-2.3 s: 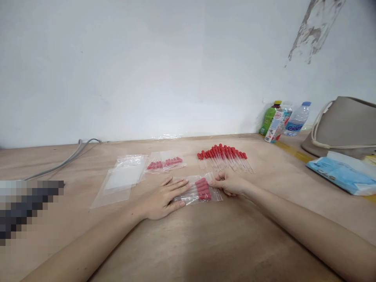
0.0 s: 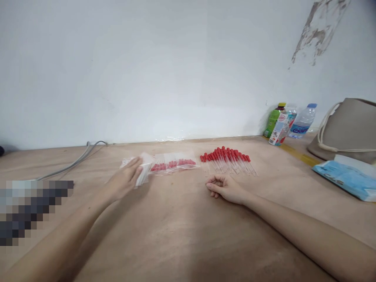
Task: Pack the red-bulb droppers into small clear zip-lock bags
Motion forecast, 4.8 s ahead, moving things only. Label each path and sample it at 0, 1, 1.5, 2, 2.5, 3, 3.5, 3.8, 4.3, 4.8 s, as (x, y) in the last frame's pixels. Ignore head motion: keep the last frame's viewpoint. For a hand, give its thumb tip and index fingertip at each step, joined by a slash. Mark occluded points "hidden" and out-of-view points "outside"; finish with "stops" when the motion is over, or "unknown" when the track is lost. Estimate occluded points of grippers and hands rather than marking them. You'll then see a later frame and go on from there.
clear zip-lock bag: (137, 172) (193, 192) (192, 192) (192, 191) (192, 192) (192, 193) (190, 193) (190, 193) (192, 192) (194, 192)
red-bulb dropper: hidden (208, 156) (219, 173) (206, 188) (195, 193) (194, 195) (192, 198) (192, 197) (193, 200) (193, 200)
left hand: (142, 168)/(143, 163) (188, 206)/(193, 191) (189, 209)/(192, 190) (188, 204)/(194, 187) (188, 205)/(194, 187) (186, 202)/(192, 187) (186, 204)/(194, 193) stops
right hand: (207, 186)/(208, 186) (208, 160)/(209, 151) (214, 173)/(224, 158) (214, 190)/(214, 186) (206, 192)/(205, 192) (207, 193)/(206, 195) (204, 194)/(203, 198) (203, 194)/(205, 201) (206, 190)/(208, 190) (203, 164)/(203, 161)

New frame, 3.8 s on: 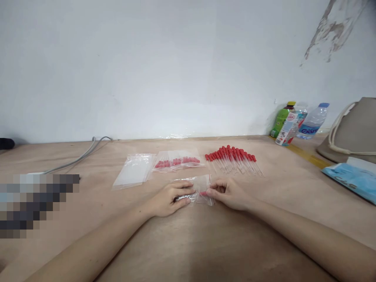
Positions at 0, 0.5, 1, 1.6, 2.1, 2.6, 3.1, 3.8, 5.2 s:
red-bulb dropper: hidden hidden (209, 160) (225, 168) (230, 173) (212, 187) (201, 193) stops
red-bulb dropper: hidden hidden hidden hidden hidden hidden hidden (217, 163) (213, 187)
left hand: (190, 201)/(198, 191) (190, 201)/(196, 188) (188, 201)/(198, 189) (190, 203)/(199, 186) (190, 203)/(198, 185) (191, 203)/(198, 183) (191, 203)/(198, 184) (191, 202)/(189, 197) (191, 204)/(197, 181)
right hand: (207, 192)/(209, 199) (210, 188)/(212, 188) (207, 162)/(207, 159) (226, 161)/(229, 149) (231, 169)/(238, 162) (218, 189)/(219, 186) (216, 193)/(213, 194) (217, 161)/(218, 163) (222, 188)/(217, 186)

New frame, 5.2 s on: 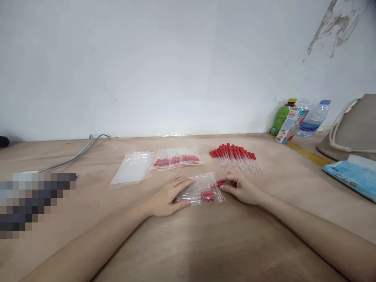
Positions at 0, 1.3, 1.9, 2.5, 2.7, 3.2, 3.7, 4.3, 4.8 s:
red-bulb dropper: (212, 186) (199, 191) stops
red-bulb dropper: hidden (213, 154) (222, 173) (201, 184) (197, 186) stops
red-bulb dropper: hidden hidden hidden hidden hidden hidden (227, 150) (230, 164) (216, 174)
right hand: (221, 187)/(216, 184) (213, 154)/(214, 158) (225, 167)/(227, 164) (210, 179)/(211, 181) (209, 182)/(207, 184) (226, 156)/(227, 158) (222, 146)/(222, 147) (236, 149)/(239, 153) (223, 169)/(227, 168)

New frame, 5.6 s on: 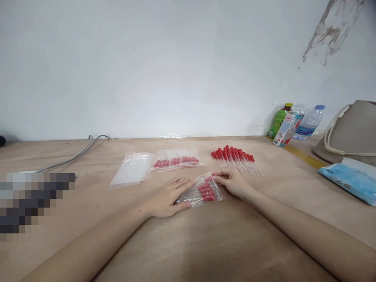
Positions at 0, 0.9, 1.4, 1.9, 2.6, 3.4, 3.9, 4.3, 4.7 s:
clear zip-lock bag: (200, 190) (200, 192) (216, 155) (198, 155) stops
clear zip-lock bag: hidden (130, 170) (130, 170) (136, 165) (205, 199) stops
red-bulb dropper: hidden hidden hidden hidden (225, 155) (234, 171) (219, 186) (211, 192) (205, 197)
left hand: (191, 205)/(197, 181) (190, 204)/(196, 179) (167, 168)/(166, 160) (140, 166)/(127, 165) (199, 217)/(204, 194) (197, 209)/(202, 195) (197, 209)/(201, 187) (196, 208)/(202, 187) (192, 208)/(199, 192)
right hand: (211, 177)/(211, 177) (208, 184)/(207, 185) (223, 151)/(221, 150) (201, 160)/(201, 163) (221, 156)/(223, 156) (230, 167)/(239, 158) (227, 187)/(225, 183) (222, 192)/(219, 189) (215, 194)/(209, 197)

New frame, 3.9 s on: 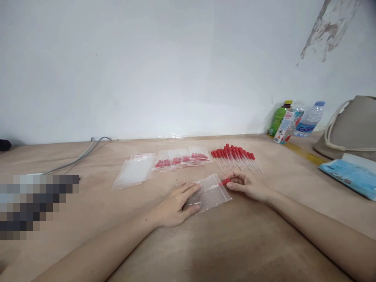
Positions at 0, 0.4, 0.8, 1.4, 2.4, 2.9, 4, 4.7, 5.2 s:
red-bulb dropper: (219, 184) (212, 189) (206, 194) stops
red-bulb dropper: hidden hidden hidden (233, 151) (232, 173) (209, 187) (206, 193) stops
red-bulb dropper: hidden hidden hidden hidden hidden hidden (235, 148) (220, 177) (211, 186)
left hand: (199, 207)/(203, 186) (198, 206)/(203, 186) (194, 206)/(200, 191) stops
right hand: (228, 185)/(226, 181) (223, 190)/(220, 187) (216, 193)/(210, 195) (228, 146)/(229, 145) (238, 162)/(242, 164) (220, 184)/(220, 184) (230, 144)/(231, 144) (227, 173)/(231, 172) (219, 183)/(220, 182)

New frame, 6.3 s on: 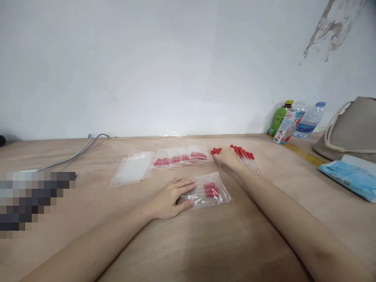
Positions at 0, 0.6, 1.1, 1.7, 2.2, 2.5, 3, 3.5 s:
red-bulb dropper: (220, 157) (232, 168) (220, 174) (207, 183) (203, 187) stops
red-bulb dropper: hidden hidden hidden hidden (217, 159) (217, 158) (216, 150) (232, 167)
left hand: (193, 203)/(198, 185) (194, 203)/(199, 185) (193, 203)/(198, 182) (193, 203)/(199, 181) (193, 202)/(197, 185) (193, 202)/(194, 191) (193, 203)/(199, 185) (192, 203)/(199, 187)
right hand: (216, 154)/(219, 156) (229, 165)/(237, 159) (225, 173)/(226, 172) (217, 181)/(213, 184) (220, 175)/(220, 175) (215, 157)/(218, 160) (215, 150)/(217, 153) (231, 164)/(241, 157)

